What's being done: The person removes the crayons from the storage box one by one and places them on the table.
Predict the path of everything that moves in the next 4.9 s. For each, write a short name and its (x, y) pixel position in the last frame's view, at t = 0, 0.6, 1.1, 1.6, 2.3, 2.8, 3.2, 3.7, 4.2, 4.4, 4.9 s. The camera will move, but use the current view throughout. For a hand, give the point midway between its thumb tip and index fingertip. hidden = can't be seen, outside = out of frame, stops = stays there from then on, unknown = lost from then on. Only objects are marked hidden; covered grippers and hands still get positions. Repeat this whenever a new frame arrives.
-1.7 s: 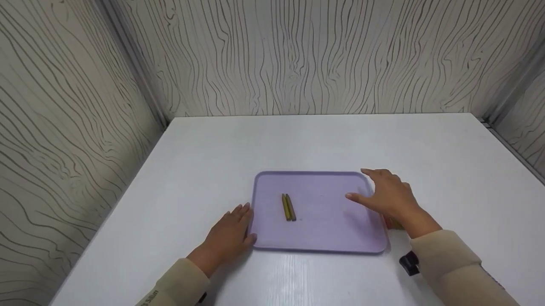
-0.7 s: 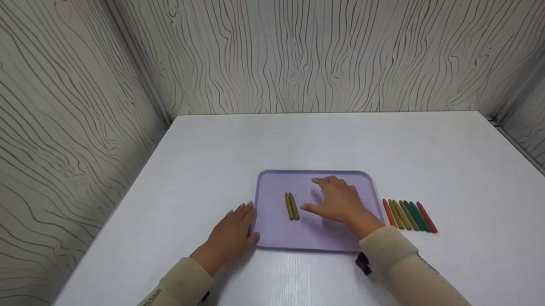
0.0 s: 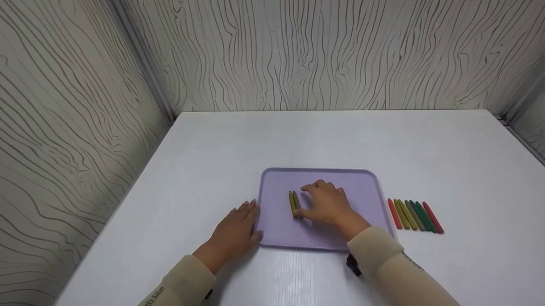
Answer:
brown crayon: (297, 203) (296, 202) (298, 202) (297, 202) (314, 189) (346, 187) (372, 190) (393, 192) (417, 198) (428, 203) (439, 213)
right hand: (304, 208) (305, 213) (307, 215) (307, 214) (324, 201) (355, 199) (378, 201) (399, 205) (424, 213) (432, 217) (446, 225)

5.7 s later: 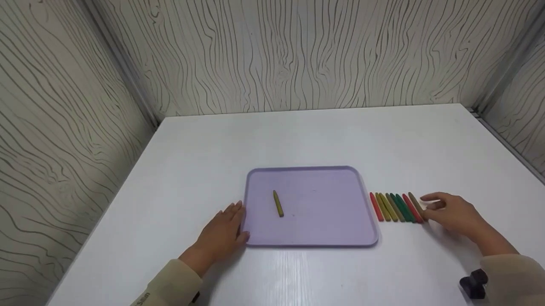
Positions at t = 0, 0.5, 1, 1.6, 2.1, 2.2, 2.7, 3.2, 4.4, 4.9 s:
right hand: (427, 213) (432, 200) (416, 191) (369, 187) (337, 190) (332, 191) (308, 198) (291, 204) (286, 210) (286, 205)

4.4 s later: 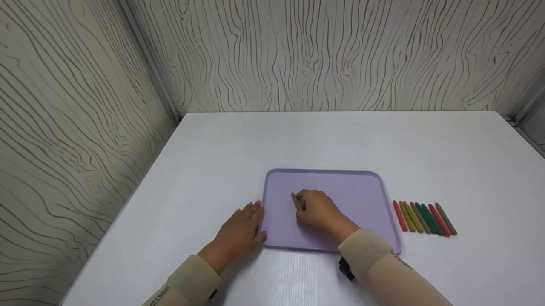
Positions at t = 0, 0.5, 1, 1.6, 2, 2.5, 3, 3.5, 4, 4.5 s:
olive-yellow crayon: (297, 203) (296, 200) (309, 187) (353, 185) (386, 186) (425, 191) (447, 202) (454, 217) (454, 220) (454, 222)
right hand: (304, 213) (304, 208) (318, 196) (360, 191) (394, 194) (431, 202) (455, 213) (464, 227) stops

